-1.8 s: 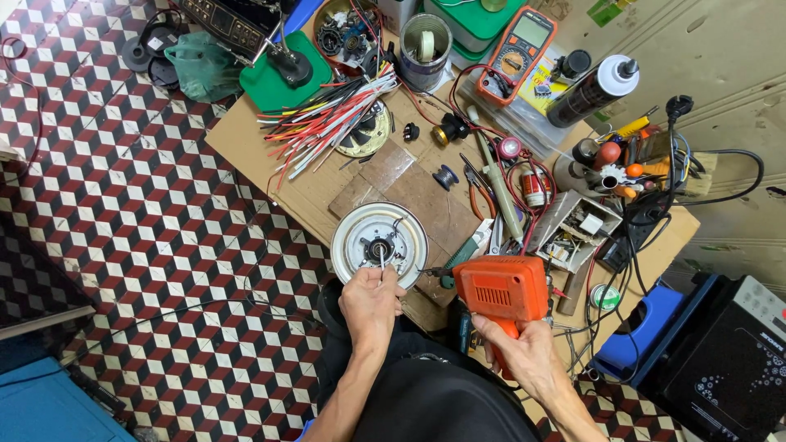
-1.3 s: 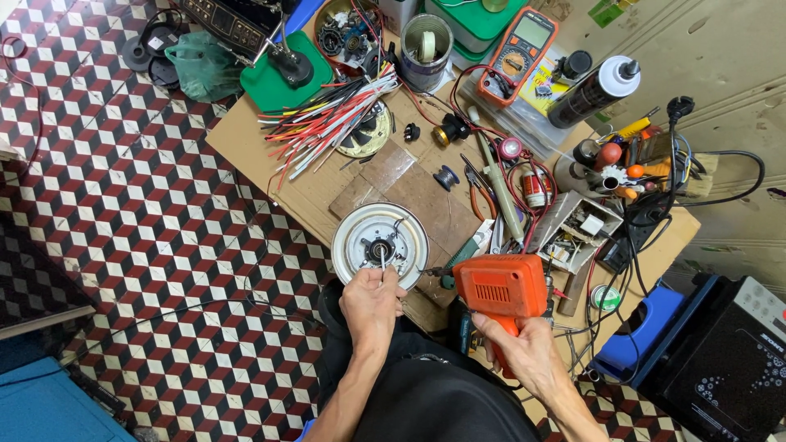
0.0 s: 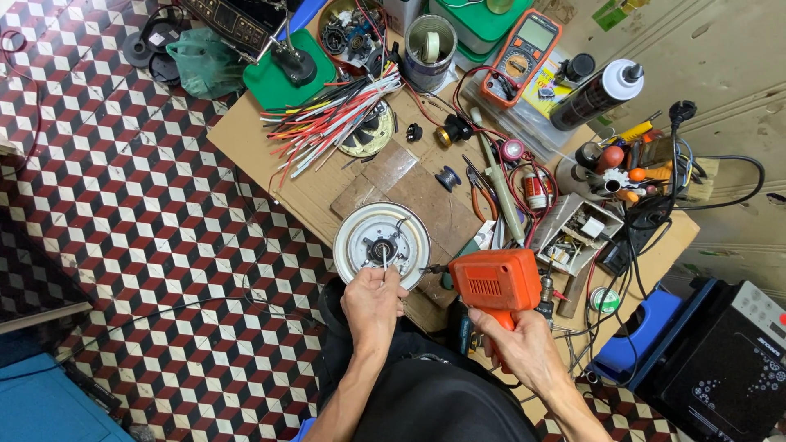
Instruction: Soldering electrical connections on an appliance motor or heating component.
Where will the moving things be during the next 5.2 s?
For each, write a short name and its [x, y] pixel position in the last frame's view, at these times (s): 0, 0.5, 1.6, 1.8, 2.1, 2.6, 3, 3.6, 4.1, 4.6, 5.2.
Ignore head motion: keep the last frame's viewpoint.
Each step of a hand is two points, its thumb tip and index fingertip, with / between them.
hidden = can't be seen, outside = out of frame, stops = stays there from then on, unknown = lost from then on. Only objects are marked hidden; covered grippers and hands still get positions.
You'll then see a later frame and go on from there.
orange soldering gun: [496, 281] [499, 280] [586, 293] [646, 276] [626, 250] [614, 246] [572, 284] [483, 282] [477, 281] stops
right hand: [476, 313]/[483, 335] [474, 312]/[476, 326] [545, 303]/[541, 305] [603, 279]/[595, 283] [589, 258]/[586, 276] [581, 258]/[577, 277] [531, 302]/[533, 299] [457, 314]/[462, 313] [454, 313]/[457, 308] stops

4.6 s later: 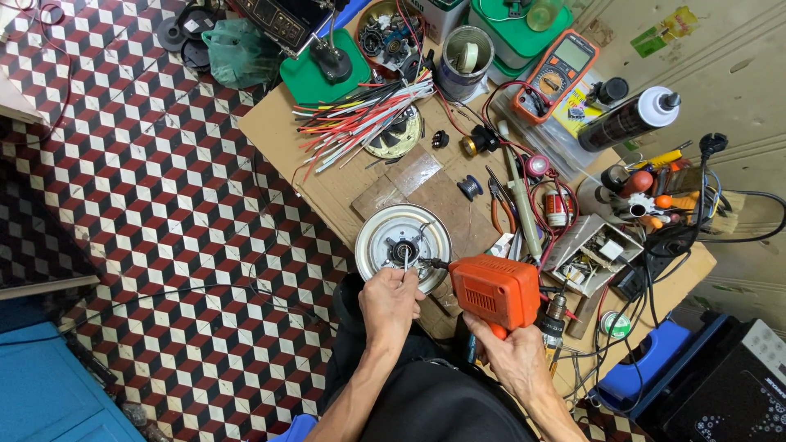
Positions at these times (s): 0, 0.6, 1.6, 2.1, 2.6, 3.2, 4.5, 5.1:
orange soldering gun: [495, 291] [494, 291] [493, 290] [493, 290] [493, 291] [529, 294] [557, 287] [506, 246]
right hand: [470, 322]/[472, 316] [469, 321]/[471, 316] [469, 321]/[471, 315] [468, 321]/[470, 321] [469, 322]/[470, 324] [491, 314]/[492, 310] [549, 312]/[582, 294] [516, 273]/[537, 250]

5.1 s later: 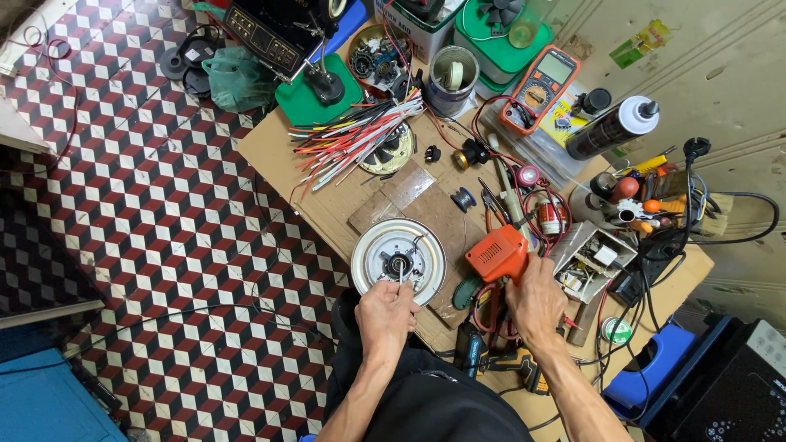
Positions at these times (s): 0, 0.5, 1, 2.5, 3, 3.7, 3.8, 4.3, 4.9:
orange soldering gun: [500, 255] [495, 249] [482, 253] [500, 265] stops
right hand: [511, 282]/[532, 258] [502, 274]/[526, 252] [490, 275]/[506, 263] [398, 339]/[404, 314] [397, 340]/[398, 315] [403, 338]/[411, 323] [408, 335]/[417, 321] [406, 340]/[399, 327] [403, 327]/[392, 347]

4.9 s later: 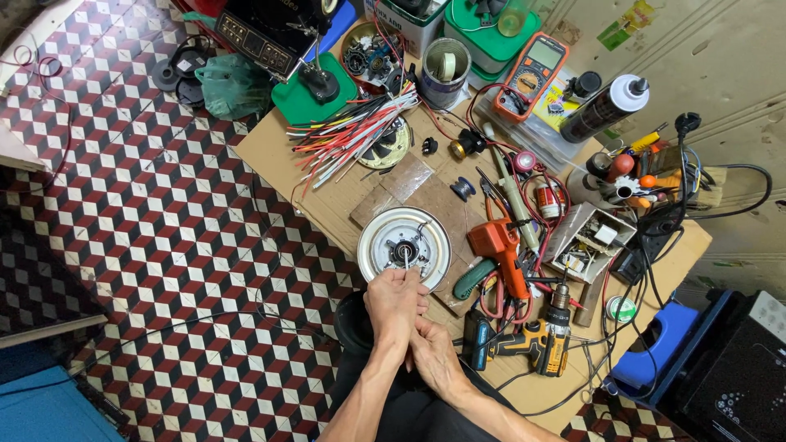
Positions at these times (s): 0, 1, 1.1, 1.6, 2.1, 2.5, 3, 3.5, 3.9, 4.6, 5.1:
left hand: [417, 268]/[419, 279] [418, 271]/[415, 281] [418, 270]/[415, 282] [419, 268]/[415, 283] [421, 268]/[416, 282] [420, 268]/[415, 282] [420, 269]/[414, 287] [421, 273]/[414, 287] [423, 284]/[416, 281] [371, 291]/[373, 289] [384, 297]/[383, 305]

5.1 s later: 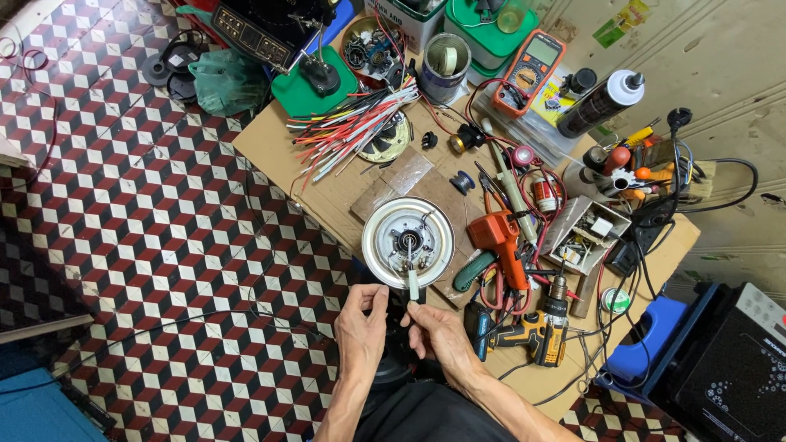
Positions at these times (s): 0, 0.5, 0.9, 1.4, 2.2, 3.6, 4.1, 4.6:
left hand: [383, 290]/[382, 298] [403, 287]/[407, 287] [406, 285]/[410, 287] [396, 299]/[401, 302] [378, 274]/[381, 271] [402, 275]/[399, 275] [390, 263]/[392, 262] [403, 255]/[402, 254]

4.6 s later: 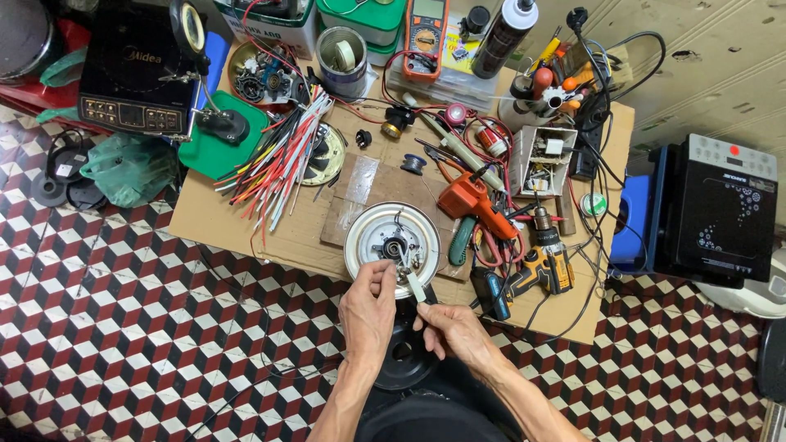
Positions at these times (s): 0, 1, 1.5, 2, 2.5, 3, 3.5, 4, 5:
left hand: [392, 269]/[390, 268] [341, 257]/[332, 231] [368, 281]/[365, 273] [377, 276]/[374, 267] [384, 267]/[379, 259] [381, 263]/[379, 261] [383, 262]/[381, 265] [381, 257]/[374, 256] [376, 259]/[372, 258]
right hand: [424, 307]/[419, 331] [422, 307]/[421, 332] [411, 302]/[412, 327] [417, 306]/[418, 329] [412, 303]/[414, 325] [411, 300]/[413, 322] stops

